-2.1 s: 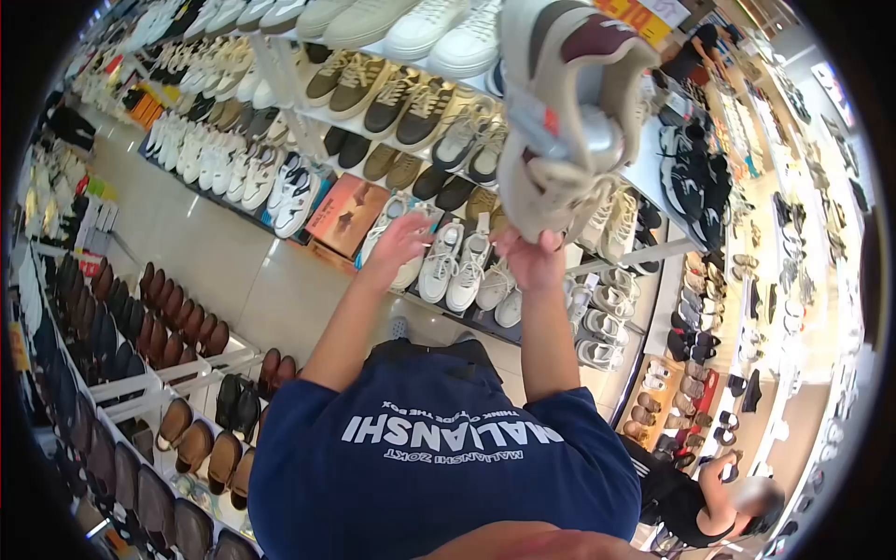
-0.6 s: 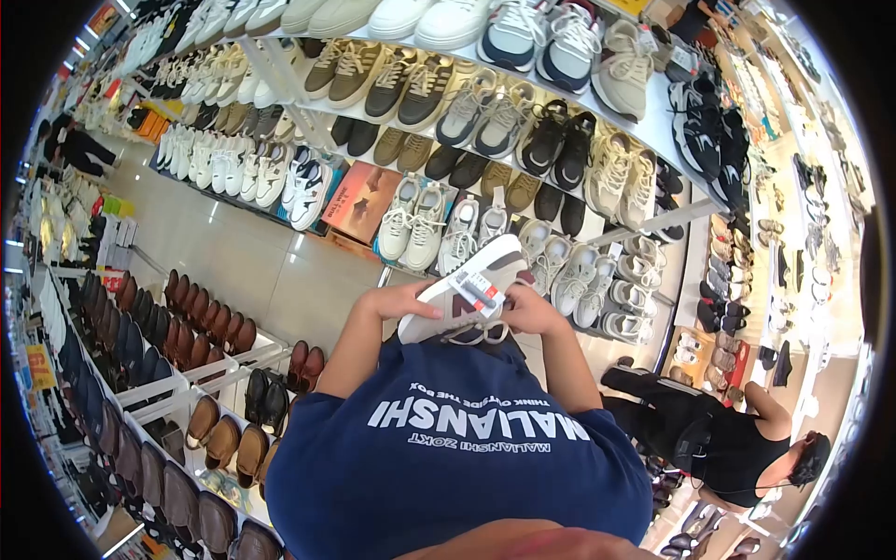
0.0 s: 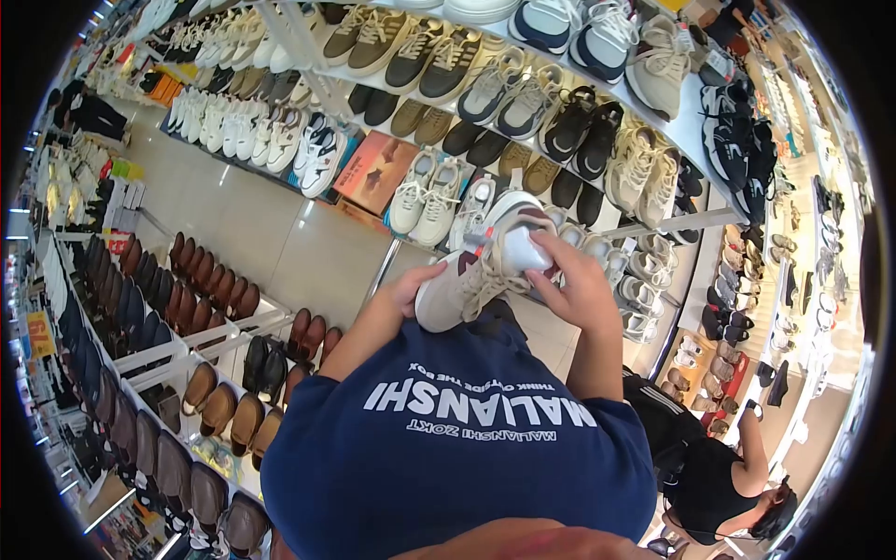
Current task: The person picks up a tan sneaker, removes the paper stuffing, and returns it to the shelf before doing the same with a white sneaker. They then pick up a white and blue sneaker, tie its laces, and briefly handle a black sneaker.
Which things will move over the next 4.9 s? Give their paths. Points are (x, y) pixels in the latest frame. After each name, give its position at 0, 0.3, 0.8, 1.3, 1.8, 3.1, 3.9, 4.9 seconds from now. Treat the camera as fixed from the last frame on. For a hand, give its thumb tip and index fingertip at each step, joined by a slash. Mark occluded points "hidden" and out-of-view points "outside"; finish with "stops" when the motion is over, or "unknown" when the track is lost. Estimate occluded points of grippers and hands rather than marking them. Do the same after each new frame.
tan sneaker with maroon trim: (479, 266) (467, 235) (443, 167) (483, 128) (454, 156) (430, 165) (459, 199) (540, 234)
white curved shoe stuffing insert: (524, 252) (543, 219) (558, 240) (470, 301) (446, 279) (442, 303) (446, 302) (531, 333)
left hand: (442, 262)/(473, 271) (428, 242)/(457, 246) (426, 251)/(442, 176) (446, 215)/(456, 129) (447, 217)/(469, 163) (438, 206)/(418, 164) (441, 267)/(411, 196) (500, 277)/(489, 181)
right hand: (534, 275)/(537, 235) (548, 245)/(578, 205) (578, 254)/(613, 219) (497, 300)/(519, 212) (462, 287)/(487, 211) (464, 317)/(469, 237) (465, 300)/(468, 238) (544, 342)/(564, 280)

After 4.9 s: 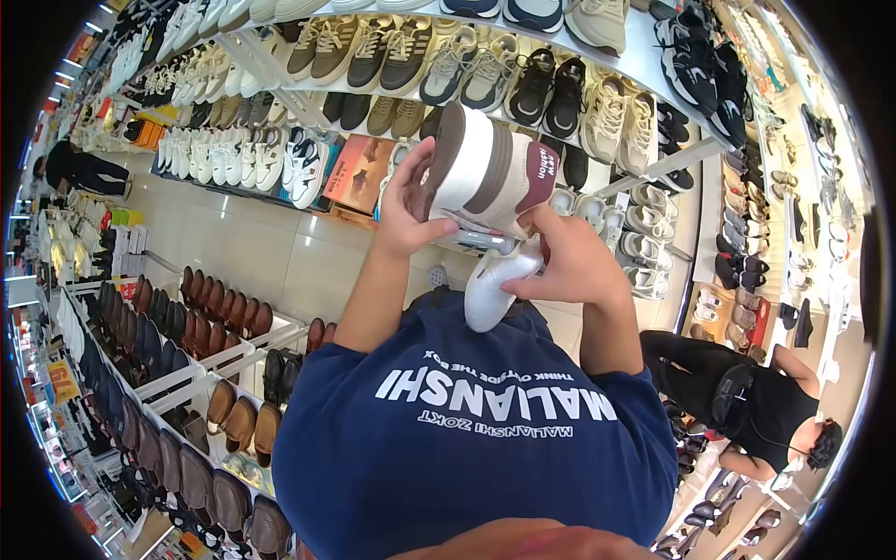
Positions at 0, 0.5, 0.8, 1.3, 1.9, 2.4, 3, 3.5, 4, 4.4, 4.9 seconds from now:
tan sneaker with maroon trim: (487, 179) (496, 194) (478, 176) (473, 171) (558, 194) (564, 215) (517, 218) (492, 223) (519, 219) (547, 209) (540, 153)
white curved shoe stuffing insert: (498, 280) (563, 284) (655, 193) (577, 167) (609, 224) hidden hidden hidden hidden hidden hidden
left hand: (455, 229)/(432, 142) (486, 241)/(486, 164) (482, 231)/(489, 146) (467, 216)/(472, 141) (517, 222)/(527, 176) (537, 220)/(538, 192) (484, 201)/(509, 205) (469, 218)/(488, 212) (498, 206)/(517, 206) (523, 197)/(542, 199) (551, 188)/(504, 145)
right hand: (514, 288)/(522, 220) (588, 301)/(579, 225) (662, 242)/(721, 215) (574, 209)/(620, 188) (601, 250)/(609, 214) (591, 282)/(583, 241) (571, 225)/(561, 209) (537, 224)/(538, 217) (556, 227)/(556, 219) (588, 223)/(586, 192) (550, 248)/(573, 182)

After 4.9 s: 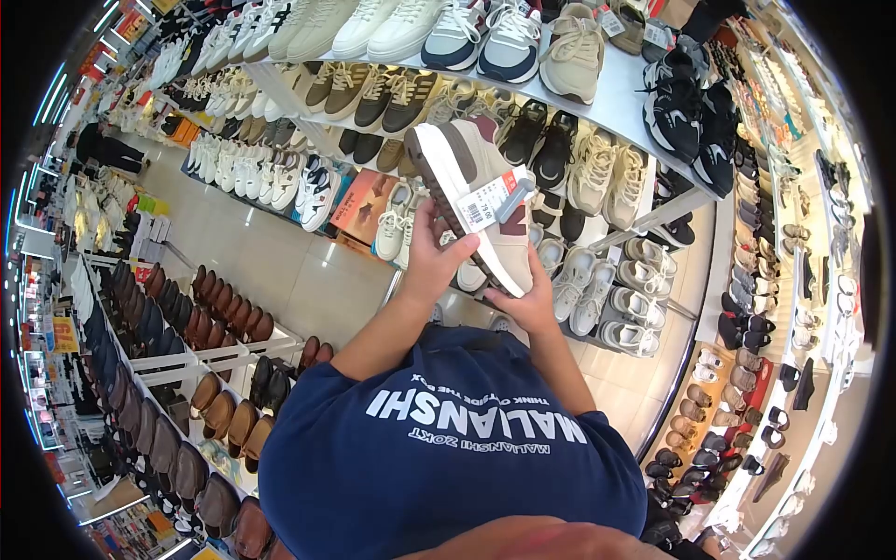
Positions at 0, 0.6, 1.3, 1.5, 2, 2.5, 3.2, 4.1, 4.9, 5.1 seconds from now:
tan sneaker with maroon trim: (479, 203) (454, 213) (545, 199) (550, 208) (562, 214) (520, 188) (452, 178) (420, 178) (440, 146) (483, 161)
left hand: (474, 237)/(446, 195) (464, 281)/(468, 228) (485, 314)/(499, 235) (488, 312)/(503, 242) (492, 303)/(503, 239) (473, 273)/(486, 233) (429, 277)/(438, 230) (392, 245)/(368, 191) (441, 186)/(434, 149) (478, 198)/(467, 156)
right hand: (485, 294)/(521, 232) (498, 313)/(481, 273) (502, 300)/(511, 242) (490, 309)/(506, 255) (513, 302)/(540, 251) (501, 275)/(521, 228) (463, 168)/(515, 76) (427, 180)/(501, 109) (494, 213)/(518, 176) (514, 238)/(536, 201)

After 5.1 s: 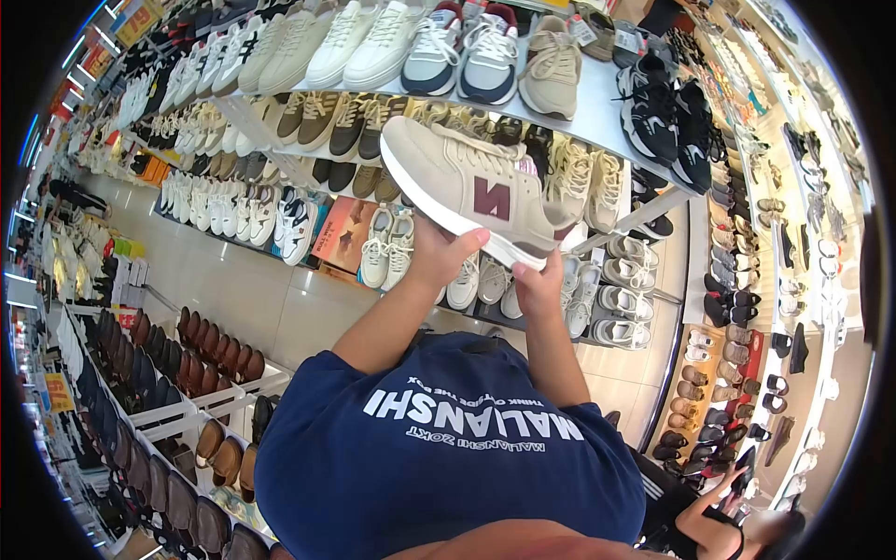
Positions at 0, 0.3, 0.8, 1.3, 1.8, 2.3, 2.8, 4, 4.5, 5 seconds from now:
tan sneaker with maroon trim: (479, 192) (513, 192) (523, 200) (558, 256) (575, 237) (602, 224) (611, 169) (602, 90) stops
left hand: (480, 231)/(463, 188) (520, 237)/(508, 188) (529, 225)/(519, 186) (467, 240)/(495, 233) (523, 280)/(523, 258) (582, 298)/(572, 258) (609, 244)/(594, 207) (482, 266)/(475, 273) (366, 390)/(375, 396) (287, 381)/(294, 383)
right hand: (515, 264)/(530, 224) (539, 269)/(554, 228) (557, 255)/(574, 222) (613, 283)/(617, 227) (620, 229)/(644, 203) (602, 277)/(623, 221) (618, 248)/(637, 190) (573, 211)/(594, 186) (413, 280)/(415, 265) (299, 277)/(300, 265)

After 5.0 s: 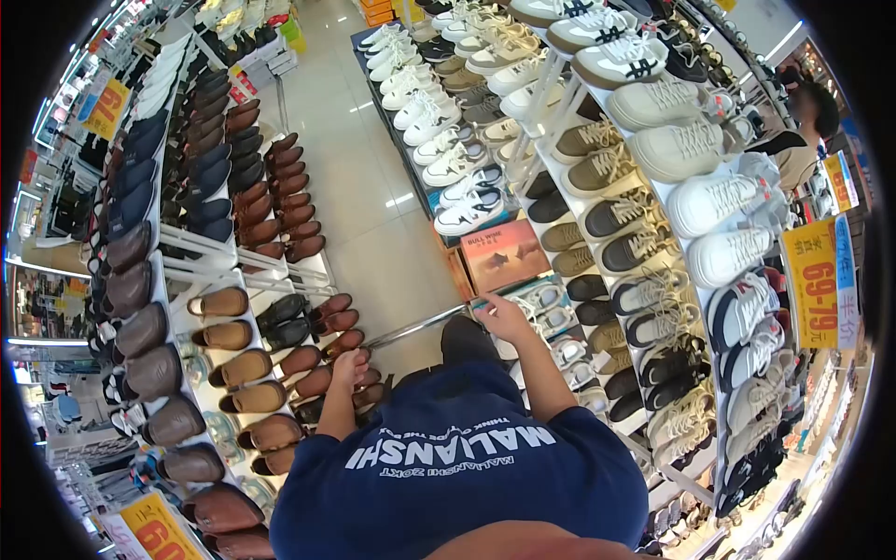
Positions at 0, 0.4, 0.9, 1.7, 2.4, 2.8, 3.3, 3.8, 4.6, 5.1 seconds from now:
left hand: (358, 349)/(360, 352) (355, 294)/(359, 301) (309, 214)/(315, 224) (282, 116)/(286, 125) (308, 54)/(307, 63) (333, 20)/(333, 27) outside outside outside outside
right hand: (477, 314)/(482, 297) (448, 245)/(451, 235) (407, 105)/(415, 102) (338, 26)/(344, 27) outside outside outside outside outside outside

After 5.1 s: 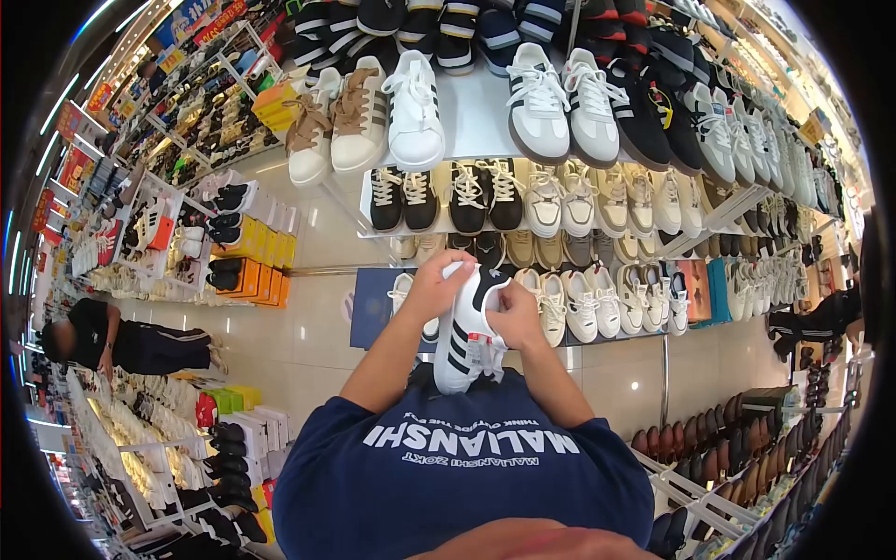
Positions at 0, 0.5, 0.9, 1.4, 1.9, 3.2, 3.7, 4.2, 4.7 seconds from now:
white sneaker with black stripes: (470, 325) (479, 340) (480, 313) (419, 203) (465, 181) (476, 206) (504, 192) (505, 182) (490, 198)
white foam shoe stuffing piece: hidden (512, 328) (571, 341) (563, 331) (597, 339) hidden (670, 266) (563, 167) (520, 172)
left hand: (471, 267)/(472, 264) (487, 292)/(495, 280) (469, 249)/(475, 243) (324, 148)/(373, 80) (353, 59)/(439, 29) (490, 57)/(523, 76) (491, 65)/(519, 66) (459, 75)/(475, 62) (476, 94)/(494, 91)
right hand: (483, 311)/(487, 293) (508, 344)/(523, 331) (548, 348)/(572, 318) (542, 346)/(560, 315) (566, 342)/(590, 324) (583, 238)/(524, 136) (618, 366)/(723, 176) (516, 192)/(584, 125) (551, 171)/(568, 140)

